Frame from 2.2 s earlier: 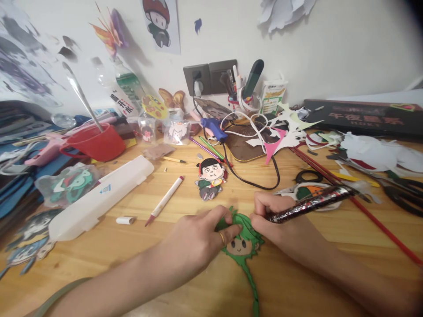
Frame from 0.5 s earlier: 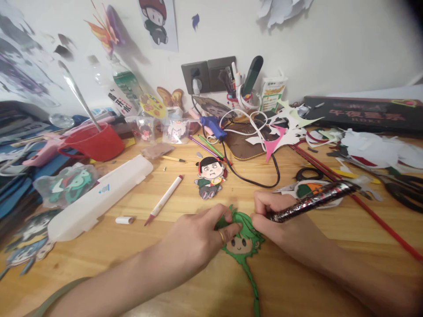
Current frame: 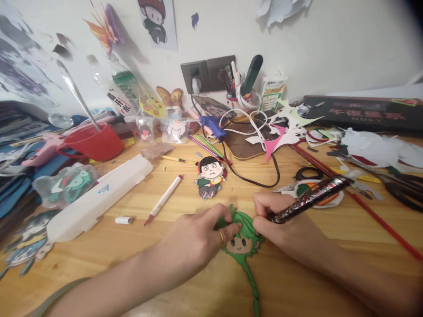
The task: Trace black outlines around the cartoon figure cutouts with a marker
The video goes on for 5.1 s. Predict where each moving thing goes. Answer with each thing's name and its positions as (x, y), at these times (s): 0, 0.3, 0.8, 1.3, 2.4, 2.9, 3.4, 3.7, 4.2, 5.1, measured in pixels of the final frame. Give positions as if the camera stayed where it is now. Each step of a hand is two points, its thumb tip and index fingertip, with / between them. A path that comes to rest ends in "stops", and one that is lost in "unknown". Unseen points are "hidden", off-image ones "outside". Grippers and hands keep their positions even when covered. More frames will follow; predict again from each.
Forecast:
black marker pen: (309, 200) (311, 200) (310, 200) (309, 200) (309, 235) (296, 238) (293, 270) (272, 282) (297, 179) (376, 216)
green-haired cartoon cutout with braid: (240, 240) (240, 240) (240, 239) (241, 239) (233, 225) (236, 251) (225, 234) (223, 230) stops
left hand: (233, 232)/(237, 230) (234, 233)/(237, 230) (234, 232)/(235, 229) (234, 233)/(239, 228) (230, 228)/(235, 225) (242, 257)/(227, 253) (221, 232)/(224, 223) (223, 231)/(223, 218) stops

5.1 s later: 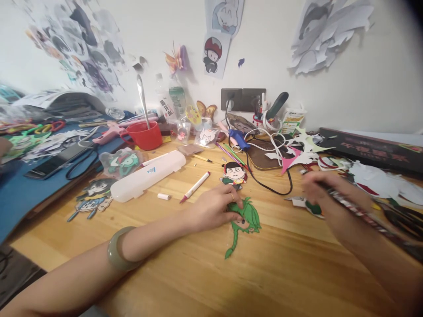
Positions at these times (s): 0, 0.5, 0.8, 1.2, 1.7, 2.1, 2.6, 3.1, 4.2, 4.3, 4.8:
black marker pen: (360, 214) (310, 202) (306, 206) stops
green-haired cartoon cutout with braid: (245, 218) (249, 228) stops
left hand: (242, 217)/(242, 208) (244, 224)/(252, 218) stops
right hand: (282, 207)/(279, 211) (257, 203)/(265, 208) (259, 205)/(269, 208) (258, 205)/(267, 211) (258, 204)/(268, 212) (258, 204)/(268, 211) (260, 205)/(269, 212) (260, 205)/(271, 212) (262, 207)/(272, 213) stops

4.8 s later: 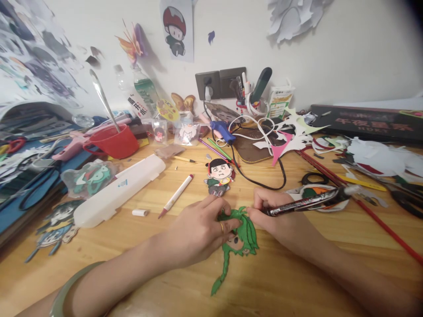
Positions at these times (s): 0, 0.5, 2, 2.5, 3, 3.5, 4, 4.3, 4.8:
black marker pen: (305, 203) (303, 203) (316, 211) (308, 211) (309, 211) (309, 210) (309, 210) (309, 210) (320, 203)
left hand: (234, 234)/(241, 225) (234, 234)/(243, 225) (236, 243)/(242, 236) (236, 245)/(238, 239) (236, 245)/(241, 237) (236, 246)/(240, 238) (235, 245)/(240, 238) stops

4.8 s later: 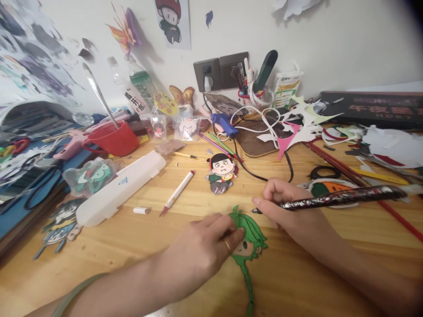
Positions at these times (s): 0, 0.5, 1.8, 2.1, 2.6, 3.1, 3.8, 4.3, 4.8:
black marker pen: (334, 200) (319, 206) (329, 220) (329, 219) (328, 219) (329, 218) stops
left hand: (240, 242)/(245, 236) (231, 237)/(245, 238) (241, 234)/(238, 236) stops
right hand: (256, 200)/(272, 209) (259, 215)/(273, 222) (260, 216)/(274, 225) (260, 217)/(277, 226) (260, 218)/(277, 227) (261, 218)/(278, 227) (265, 222)/(280, 228) stops

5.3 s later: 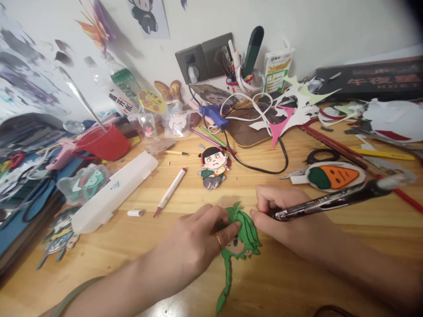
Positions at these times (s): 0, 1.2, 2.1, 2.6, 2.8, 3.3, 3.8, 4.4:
black marker pen: (329, 202) (321, 197) (317, 195) (318, 198) (319, 197) (318, 195) (314, 196) (313, 196)
left hand: (234, 229)/(234, 229) (233, 249)/(241, 241) (235, 249)/(241, 241) (236, 250)/(241, 241) (237, 251)/(242, 242) (236, 249)/(242, 240) (237, 250)/(244, 241) (238, 249)/(246, 239)
right hand: (260, 215)/(276, 220) (253, 209)/(268, 217) (253, 213)/(269, 220) (254, 212)/(269, 218) (253, 211)/(269, 219) (254, 210)/(268, 218) (255, 213)/(269, 219) (257, 213)/(270, 219)

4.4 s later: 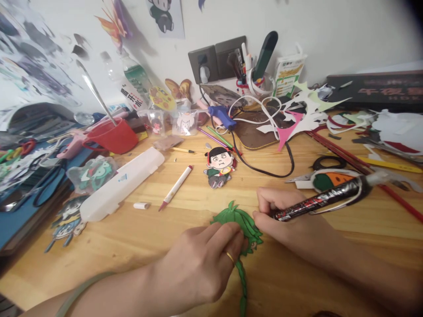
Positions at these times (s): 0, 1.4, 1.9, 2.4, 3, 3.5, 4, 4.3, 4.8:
black marker pen: (318, 201) (316, 199) (316, 199) (318, 200) (317, 200) (316, 199) (317, 199) (317, 199) (347, 201)
right hand: (261, 214)/(274, 221) (261, 215)/(276, 221) (263, 216)/(278, 222) (262, 217)/(277, 223) (261, 216)/(274, 222) (263, 217)/(277, 222) (264, 217)/(277, 222) (262, 218)/(276, 223) (264, 205)/(278, 209)

